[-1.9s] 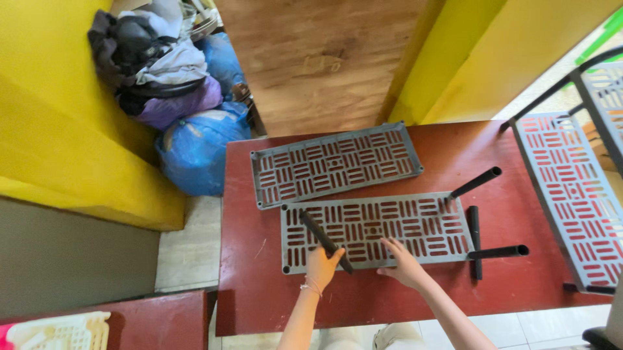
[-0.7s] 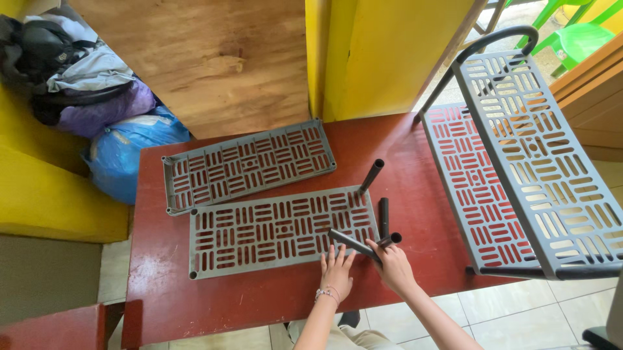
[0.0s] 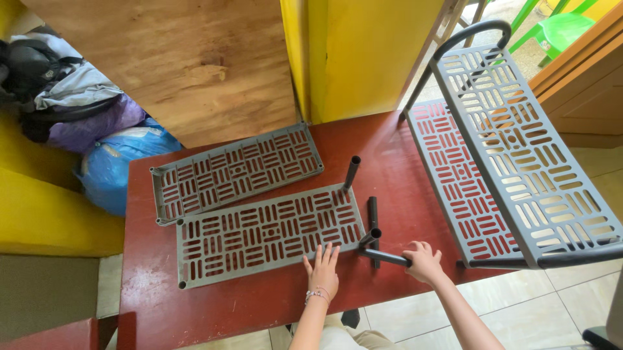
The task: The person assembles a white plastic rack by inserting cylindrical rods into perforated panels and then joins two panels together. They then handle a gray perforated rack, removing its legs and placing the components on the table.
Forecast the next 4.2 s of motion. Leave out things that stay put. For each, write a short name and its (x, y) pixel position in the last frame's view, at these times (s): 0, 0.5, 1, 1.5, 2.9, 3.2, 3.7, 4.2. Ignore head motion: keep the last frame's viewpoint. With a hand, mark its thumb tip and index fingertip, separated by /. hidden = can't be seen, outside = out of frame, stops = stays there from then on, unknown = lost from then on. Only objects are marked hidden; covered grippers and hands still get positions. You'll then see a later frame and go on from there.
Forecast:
black plastic rod: (386, 258) (403, 239) (380, 232) (375, 226) (381, 217) stops
black plastic rod: (370, 238) (370, 238) (370, 238) (370, 238) (380, 211) (371, 215) stops
black plastic rod: (351, 173) (351, 173) (351, 173) (351, 173) (351, 173) (351, 173) (354, 178) (394, 194)
right hand: (407, 271)/(403, 257) (399, 250)/(401, 243) (378, 256)/(384, 231) (373, 270)/(378, 226) (383, 233)/(393, 226) (377, 232)/(385, 217) (358, 185)/(360, 173) (395, 187)/(403, 183)

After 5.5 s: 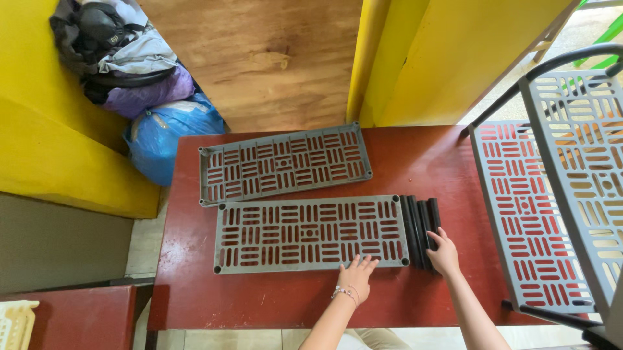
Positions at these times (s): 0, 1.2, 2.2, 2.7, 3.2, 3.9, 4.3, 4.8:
gray perforated panel: (283, 163) (283, 163) (283, 163) (283, 163) (288, 155) (296, 169) (312, 178) (291, 178)
left hand: (365, 285)/(376, 259) (237, 258)/(218, 245) (237, 212)/(225, 199) (236, 206)/(221, 196) (214, 201)/(213, 196) (232, 230)/(226, 224) (239, 230)/(229, 218) (221, 241)/(210, 217)
right hand: (427, 248)/(427, 227) (392, 248)/(399, 229) (335, 251)/(336, 234) (335, 251)/(334, 234) (336, 250)/(335, 233) (336, 248)/(335, 231) (336, 243)/(340, 229) (357, 218)/(365, 212)

